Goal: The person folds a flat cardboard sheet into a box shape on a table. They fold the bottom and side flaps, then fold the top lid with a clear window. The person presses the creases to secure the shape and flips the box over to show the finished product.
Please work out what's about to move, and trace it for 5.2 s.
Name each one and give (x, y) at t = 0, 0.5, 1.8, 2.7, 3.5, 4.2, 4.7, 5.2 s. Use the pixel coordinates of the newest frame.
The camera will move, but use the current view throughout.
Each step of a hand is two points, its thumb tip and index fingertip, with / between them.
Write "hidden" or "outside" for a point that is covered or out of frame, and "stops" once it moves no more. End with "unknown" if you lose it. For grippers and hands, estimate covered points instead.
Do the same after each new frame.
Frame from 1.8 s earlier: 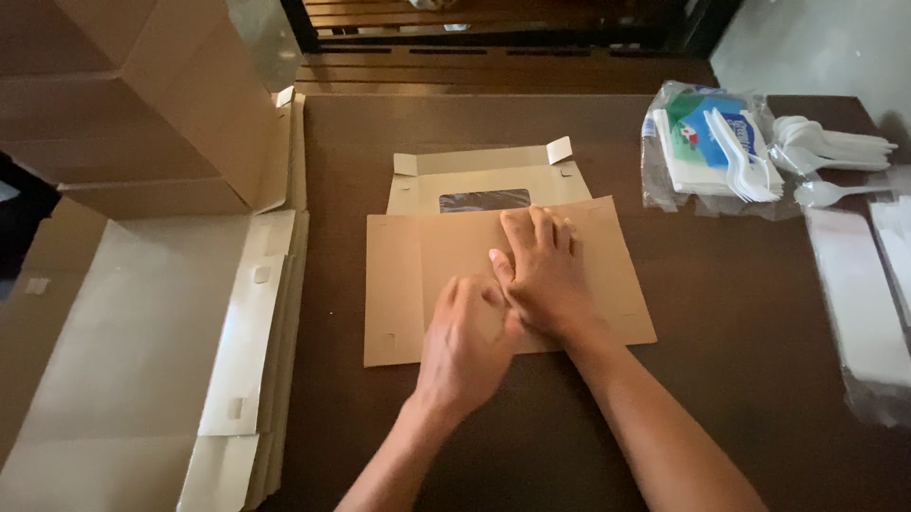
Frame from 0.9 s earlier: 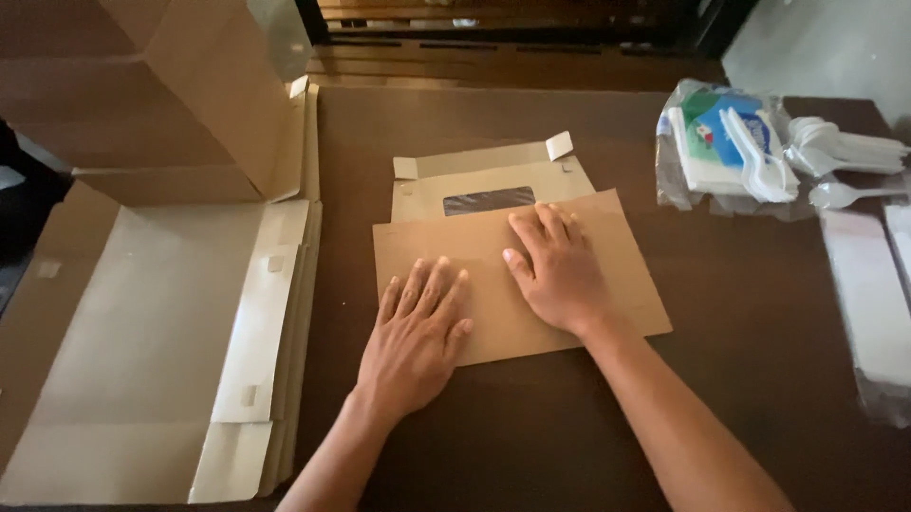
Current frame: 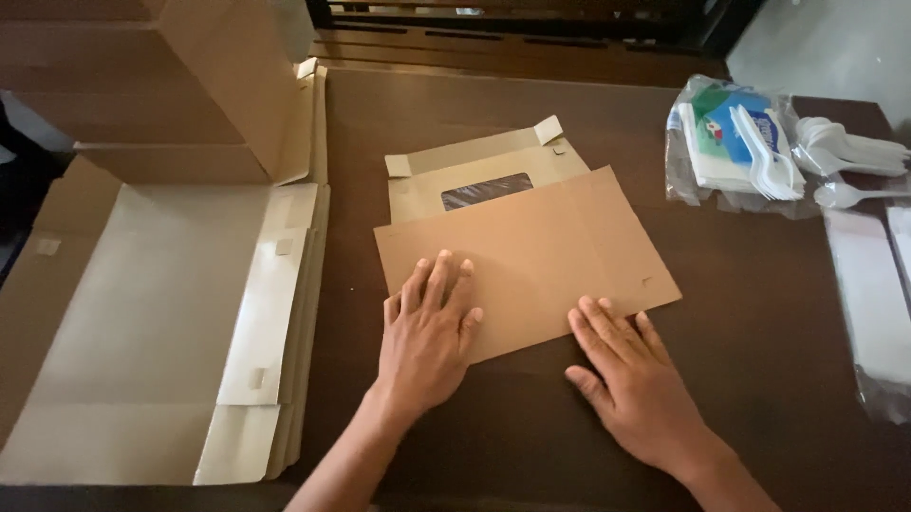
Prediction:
left hand: (476, 312)/(469, 267) (471, 332)/(470, 284) (466, 336)/(470, 286) (470, 333)/(473, 285) (449, 345)/(494, 299) (609, 372)/(636, 309) (575, 379)/(599, 319) (492, 410)/(524, 347)
right hand: (571, 375)/(573, 313) (600, 350)/(594, 312) (481, 395)/(472, 362) (630, 335)/(614, 315) (667, 324)/(654, 300) (655, 324)/(652, 310) (670, 322)/(656, 301) (671, 324)/(656, 301)

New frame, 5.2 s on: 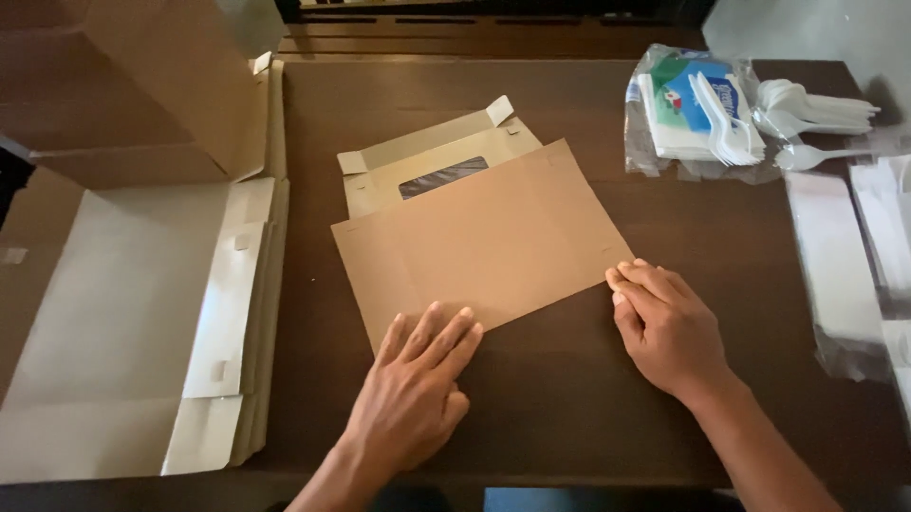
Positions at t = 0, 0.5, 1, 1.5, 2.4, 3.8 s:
brown cardboard box blank with clear window: (473, 232) (465, 230) (455, 231) (447, 232) (463, 230) (473, 228)
left hand: (451, 390)/(479, 327) (416, 369)/(428, 333) (414, 369)/(424, 335) (411, 365)/(420, 334) (413, 368)/(426, 331) (582, 331)/(591, 282)
right hand: (627, 296)/(612, 274) (611, 307)/(586, 281) (522, 341)/(492, 319) (436, 366)/(419, 351) (599, 306)/(568, 291) (635, 297)/(613, 268)

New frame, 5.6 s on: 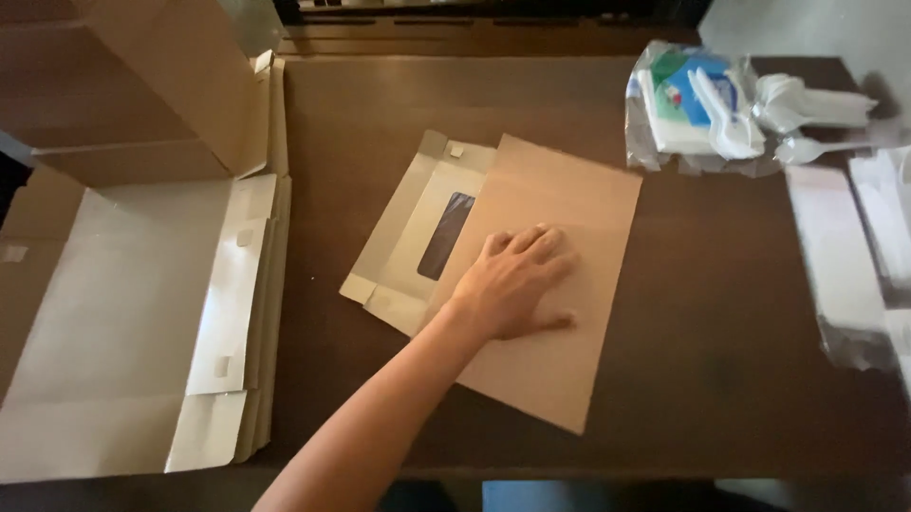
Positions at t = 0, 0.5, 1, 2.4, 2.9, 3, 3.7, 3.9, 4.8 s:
brown cardboard box blank with clear window: (505, 267) (520, 305) (487, 285) (480, 266) stops
left hand: (572, 321)/(571, 265) (574, 307)/(572, 260) (516, 240)/(467, 227) (464, 384)/(458, 389) (463, 371)/(426, 376) (462, 370)/(435, 368) (465, 391)/(491, 364) (469, 387)/(502, 359) (458, 358)/(490, 354)

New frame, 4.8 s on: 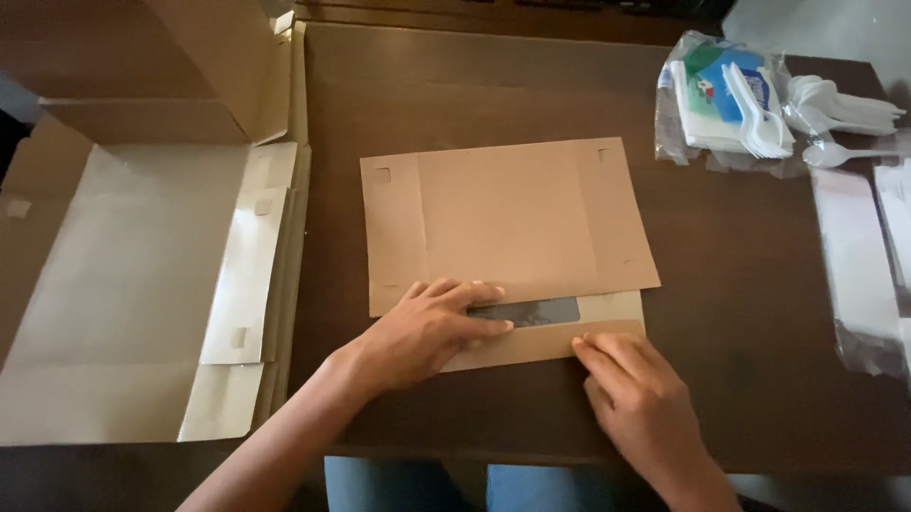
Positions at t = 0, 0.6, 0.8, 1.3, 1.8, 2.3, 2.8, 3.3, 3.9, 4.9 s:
left hand: (477, 338)/(510, 336) (456, 333)/(501, 297) (464, 330)/(502, 317) (475, 339)/(504, 326) (476, 339)/(509, 336) (472, 335)/(506, 340) (456, 338)/(503, 341) (481, 349)/(504, 342) (473, 339)/(508, 342) (468, 338)/(503, 338)
right hand: (600, 366)/(578, 341) (455, 382)/(456, 374) (438, 378)/(426, 368) (529, 369)/(516, 359) (638, 364)/(611, 346) (550, 374)/(538, 356) (451, 392)/(440, 376) (485, 387)/(473, 371) (622, 369)/(598, 348) (439, 394)/(432, 380)

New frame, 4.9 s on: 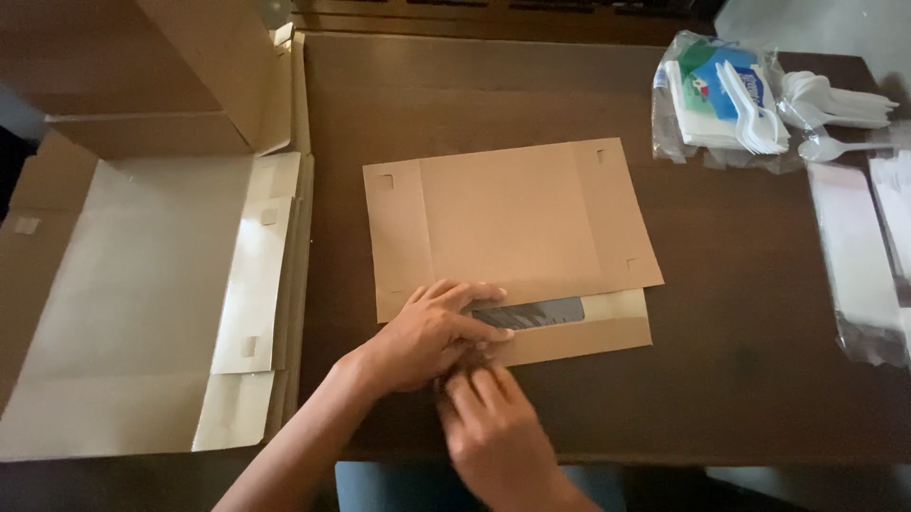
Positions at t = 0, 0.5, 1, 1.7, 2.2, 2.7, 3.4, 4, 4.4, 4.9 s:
brown cardboard box blank with clear window: (510, 253) (511, 254) (521, 256) (512, 180) (508, 203) (513, 213) (509, 230) (508, 227) (510, 251) (515, 306)
left hand: (476, 340)/(510, 339) (470, 345)/(510, 346) (471, 354)/(502, 335) (474, 139)/(496, 91) (442, 173)/(452, 169) (444, 380)/(456, 352) (461, 402)/(468, 359) (442, 384)/(487, 345) (456, 404)/(477, 380) (450, 493)/(468, 458)
right hand: (449, 396)/(441, 382) (530, 396)/(512, 368) (618, 371)/(597, 343) (604, 378)/(594, 344) (606, 369)/(592, 341) (606, 383)/(601, 349) (596, 380)/(589, 333) (610, 354)/(596, 344) (637, 395)/(622, 335) (700, 461)/(666, 363)

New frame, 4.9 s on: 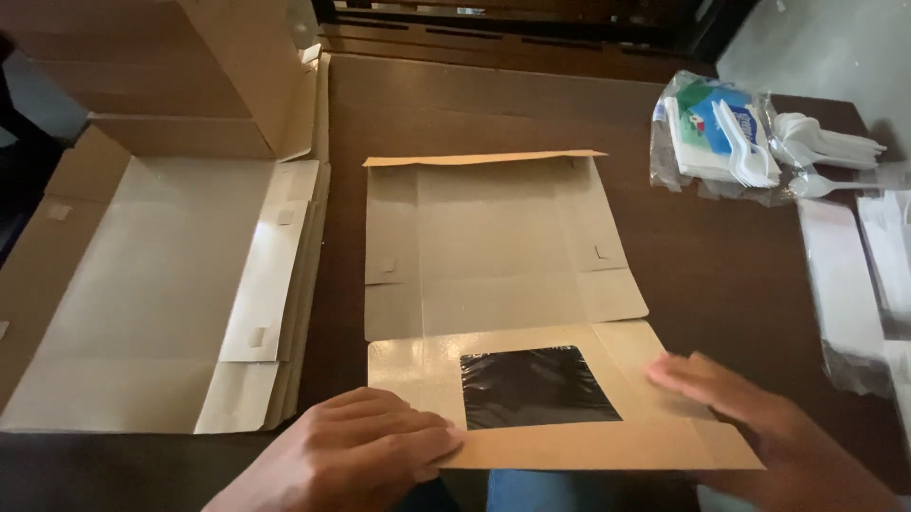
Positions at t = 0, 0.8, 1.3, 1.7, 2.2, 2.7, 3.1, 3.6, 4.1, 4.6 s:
brown cardboard box blank with clear window: (508, 313) (502, 323) (508, 303) (512, 256) (511, 247) (501, 247) (496, 248) stops
left hand: (434, 474)/(453, 443) (377, 415)/(427, 381) (375, 384)/(422, 350) (408, 328)/(407, 327) (419, 312)/(401, 339) (417, 305)/(393, 303) (418, 308)/(374, 278) (434, 329)/(460, 299) (516, 378)/(512, 314) (512, 375)/(510, 314)
right hand: (684, 480)/(653, 381) (628, 365)/(589, 341) (630, 352)/(591, 336) (604, 324)/(596, 307) (596, 302)/(588, 292) (581, 293)/(606, 295) (590, 295)/(618, 306) (579, 304)/(600, 266) (581, 303)/(595, 268) (509, 198)/(510, 177)

